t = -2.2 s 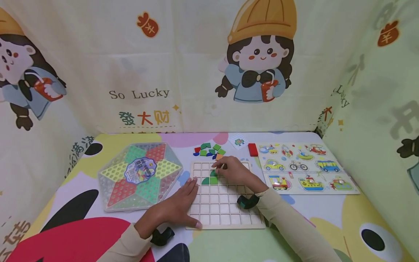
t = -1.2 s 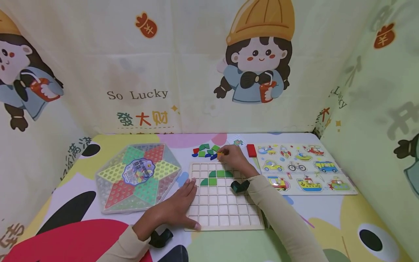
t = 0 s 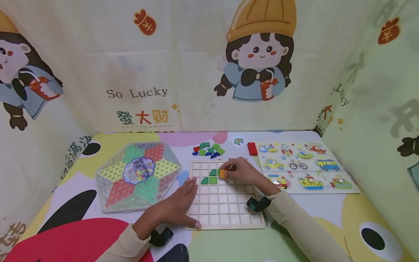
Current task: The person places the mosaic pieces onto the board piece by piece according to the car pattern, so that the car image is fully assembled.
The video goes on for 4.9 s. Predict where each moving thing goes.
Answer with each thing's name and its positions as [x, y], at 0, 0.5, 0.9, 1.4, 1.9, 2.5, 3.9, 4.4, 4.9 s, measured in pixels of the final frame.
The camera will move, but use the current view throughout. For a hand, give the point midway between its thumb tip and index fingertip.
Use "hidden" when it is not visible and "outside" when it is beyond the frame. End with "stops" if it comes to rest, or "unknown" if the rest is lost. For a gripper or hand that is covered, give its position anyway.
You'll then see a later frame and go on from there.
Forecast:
red quarter-circle tile: [196, 148] [196, 148] [196, 148] [196, 148] [196, 148] [196, 148] [198, 149] [204, 148] [211, 148]
right hand: [222, 174] [220, 180] [219, 181] [210, 160] [194, 143] [192, 146] [194, 154] [200, 144] [208, 147]

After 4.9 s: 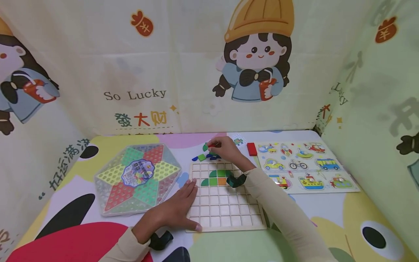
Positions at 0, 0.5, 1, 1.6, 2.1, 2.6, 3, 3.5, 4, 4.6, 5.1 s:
red quarter-circle tile: [211, 148] [215, 156] [227, 167] [229, 178] [228, 180] stops
right hand: [208, 148] [214, 157] [226, 168] [228, 180] [227, 181] [227, 182] [227, 183] [226, 175] [218, 164] [208, 153] [212, 149]

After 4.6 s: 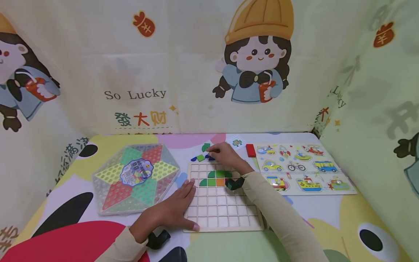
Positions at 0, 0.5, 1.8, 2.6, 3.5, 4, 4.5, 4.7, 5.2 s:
dark green quarter-circle tile: [213, 153] [213, 153] [215, 153] [225, 159] [235, 179] stops
right hand: [207, 154] [211, 150] [210, 150] [221, 152] [235, 178] [235, 181] [233, 179] [230, 171] [224, 156]

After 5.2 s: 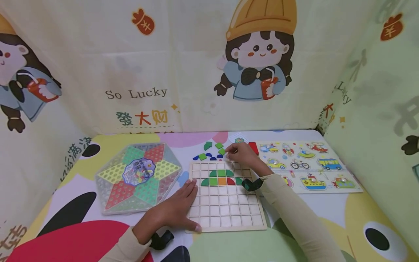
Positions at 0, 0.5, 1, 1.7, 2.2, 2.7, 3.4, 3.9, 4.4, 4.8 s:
dark green quarter-circle tile: [207, 146] [207, 146] [207, 146] [205, 147] [205, 147] [204, 146] [204, 159] [209, 171] [206, 187] [203, 189]
right hand: [226, 155] [213, 149] [206, 144] [203, 146] [203, 149] [203, 146] [203, 160] [206, 173] [204, 189] [202, 191]

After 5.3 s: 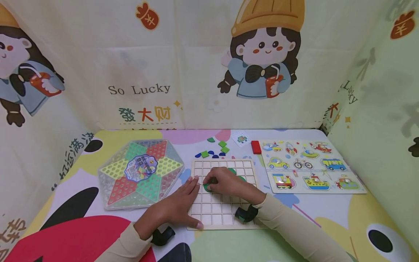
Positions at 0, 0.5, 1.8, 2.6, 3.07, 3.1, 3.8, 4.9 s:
right hand: [205, 188] [204, 189] [206, 188] [222, 157] [226, 149] stops

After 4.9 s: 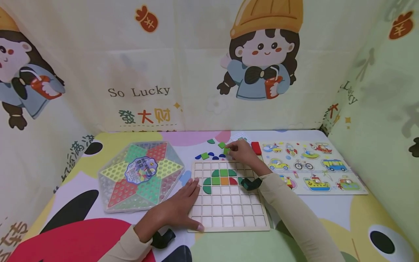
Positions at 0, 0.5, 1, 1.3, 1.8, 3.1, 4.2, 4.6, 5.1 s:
light green square tile: [227, 151] [223, 165] [218, 179] [217, 185] [216, 189] stops
right hand: [226, 151] [221, 164] [217, 179] [215, 185] [214, 188] [219, 171] [224, 143] [221, 144] [221, 145]

